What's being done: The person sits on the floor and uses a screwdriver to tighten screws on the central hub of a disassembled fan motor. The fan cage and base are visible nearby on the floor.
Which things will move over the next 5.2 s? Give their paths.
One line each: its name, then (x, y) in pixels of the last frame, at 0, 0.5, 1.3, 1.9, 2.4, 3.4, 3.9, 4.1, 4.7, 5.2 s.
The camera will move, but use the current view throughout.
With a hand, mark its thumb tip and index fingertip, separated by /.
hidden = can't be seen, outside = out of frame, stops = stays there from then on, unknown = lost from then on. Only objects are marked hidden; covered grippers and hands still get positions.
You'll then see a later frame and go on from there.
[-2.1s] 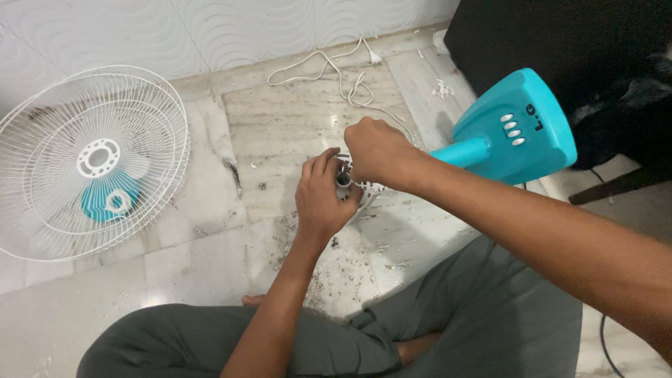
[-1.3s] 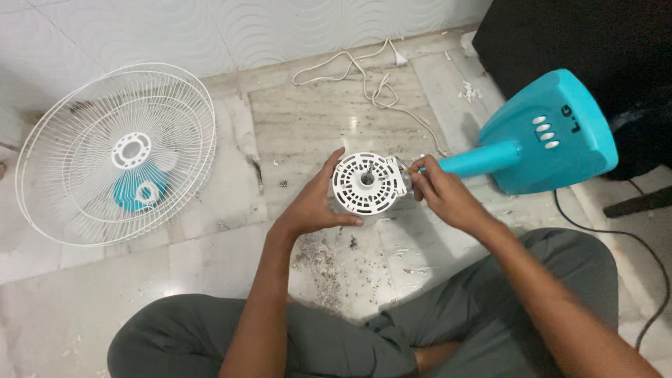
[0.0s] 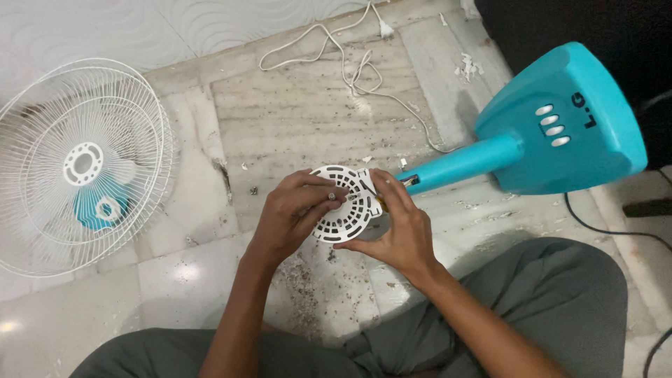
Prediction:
yellow-handled screwdriver: (382, 202) (379, 201) (380, 197) (388, 199) (397, 193) (362, 201) (426, 175) (421, 183) (423, 175) (425, 181)
left hand: (336, 205)/(343, 191) (339, 201)/(343, 194) (332, 195)/(338, 194) (338, 197)/(340, 190) (351, 258)/(297, 163) (359, 232)/(310, 173) (360, 240)/(314, 172) (361, 244)/(314, 172) (294, 216)/(259, 167) (258, 194)/(246, 184)
right hand: (339, 247)/(374, 171) (338, 246)/(372, 171) (350, 244)/(362, 159) (353, 241)/(364, 162) (352, 229)/(367, 161) (335, 202)/(330, 188) (393, 168)/(393, 154) (396, 178)/(397, 173) (402, 172)/(405, 167) (405, 174)/(408, 171)

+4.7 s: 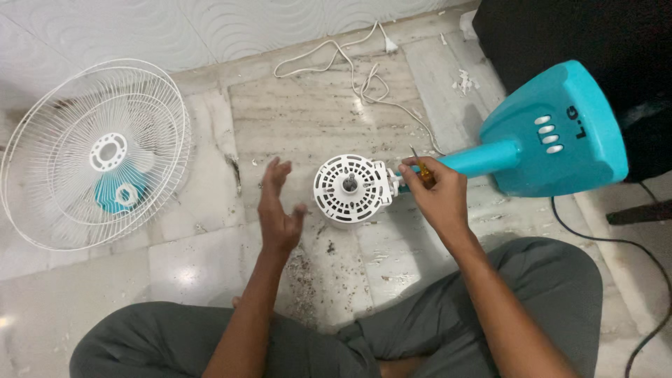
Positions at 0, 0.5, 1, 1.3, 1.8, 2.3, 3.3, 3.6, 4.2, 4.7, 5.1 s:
yellow-handled screwdriver: (423, 171) (425, 177) (427, 178) (431, 193) (378, 236) (384, 235) (390, 203) (389, 204) (370, 210) (358, 213) (360, 209)
small metal screw: (263, 182) (262, 182) (284, 190) (302, 196) (342, 210) (346, 221) (357, 196) (355, 195) hidden hidden hidden
left hand: (305, 202)/(276, 158) (270, 187)/(259, 178) (259, 184)/(257, 185) (262, 166)/(266, 174) (344, 216)/(341, 202) (349, 226)/(348, 220) (336, 192)/(313, 157) stops
right hand: (404, 167)/(407, 164) (407, 169)/(410, 168) (409, 168)/(412, 166) (408, 174)/(415, 161) (359, 219)/(349, 206) (359, 229)/(347, 215) (367, 200)/(365, 188) (364, 199)/(361, 189) (367, 208)/(358, 194) (373, 210)/(360, 196) (365, 209)/(355, 195)

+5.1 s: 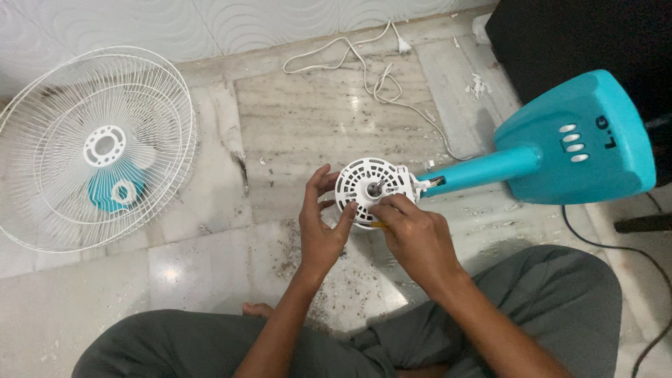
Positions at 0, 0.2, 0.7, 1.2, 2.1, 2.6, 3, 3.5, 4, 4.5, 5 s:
yellow-handled screwdriver: (379, 224) (385, 222) (391, 218) (398, 216) (389, 218) (389, 224) (388, 226) (419, 215) (399, 207) (392, 209) hidden
left hand: (357, 203)/(329, 166) (357, 204)/(331, 165) (357, 205)/(330, 166) (355, 204)/(330, 167) (356, 203)/(331, 167) (355, 205)/(330, 167) (356, 205)/(329, 167) (354, 204)/(335, 169) (392, 237)/(341, 172) stops
right hand: (384, 223)/(375, 209) (381, 222)/(376, 209) (384, 219)/(377, 205) (380, 216)/(378, 205) (386, 217)/(377, 204) (387, 224)/(376, 205) (391, 226)/(375, 208) (395, 221)/(404, 198) (423, 215)/(399, 203) (420, 213)/(394, 201) (411, 207)/(388, 198)

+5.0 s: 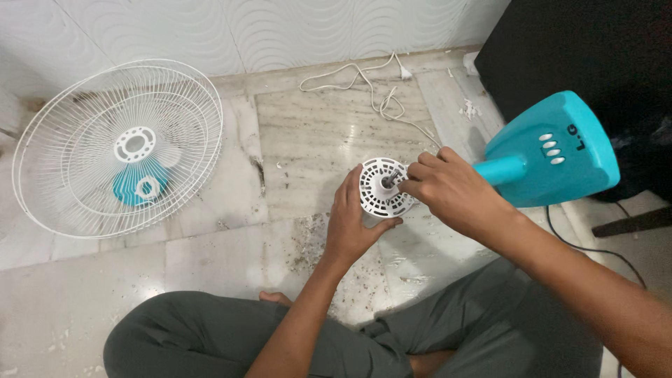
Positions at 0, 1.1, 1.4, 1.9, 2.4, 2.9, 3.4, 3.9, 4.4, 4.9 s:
right hand: (424, 192)/(403, 185) (417, 196)/(404, 183) (416, 201)/(406, 191) (412, 193)/(418, 187) (412, 192)/(399, 185) (414, 193)/(425, 191) (412, 190)/(404, 184) (413, 193)/(410, 186) (415, 190)/(418, 185) (414, 196)/(399, 186)

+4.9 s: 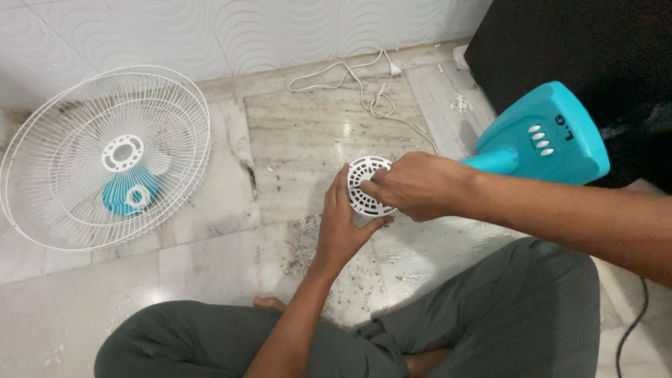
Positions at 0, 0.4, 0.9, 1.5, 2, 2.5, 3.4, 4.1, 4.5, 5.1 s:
right hand: (401, 197)/(386, 187) (395, 189)/(401, 186) (398, 197)/(387, 185) (398, 191)/(405, 189) (393, 188)/(396, 182) (405, 193)/(414, 191) (397, 196)/(404, 193) (392, 208)/(382, 187) (399, 197)/(396, 191) (393, 206)/(389, 196)

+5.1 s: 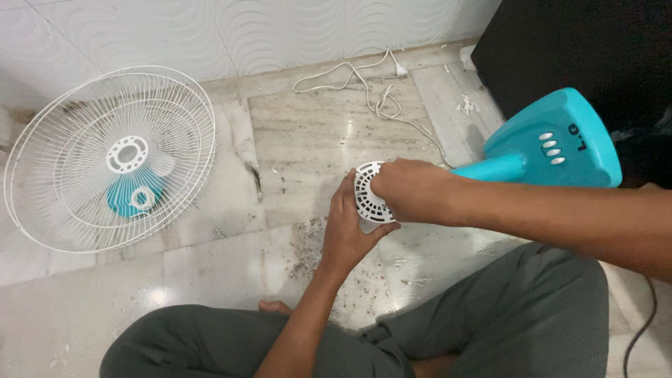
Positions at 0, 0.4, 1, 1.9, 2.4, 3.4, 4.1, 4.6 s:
yellow-handled screwdriver: hidden hidden hidden (428, 193) (407, 196) (437, 178) (429, 200) (420, 200)
right hand: (400, 211)/(396, 201) (402, 218)/(401, 204) (412, 203)/(411, 197) (396, 198)/(400, 171) (389, 190)/(387, 179) (424, 193)/(427, 174) (424, 205)/(419, 193) (426, 208)/(421, 198)

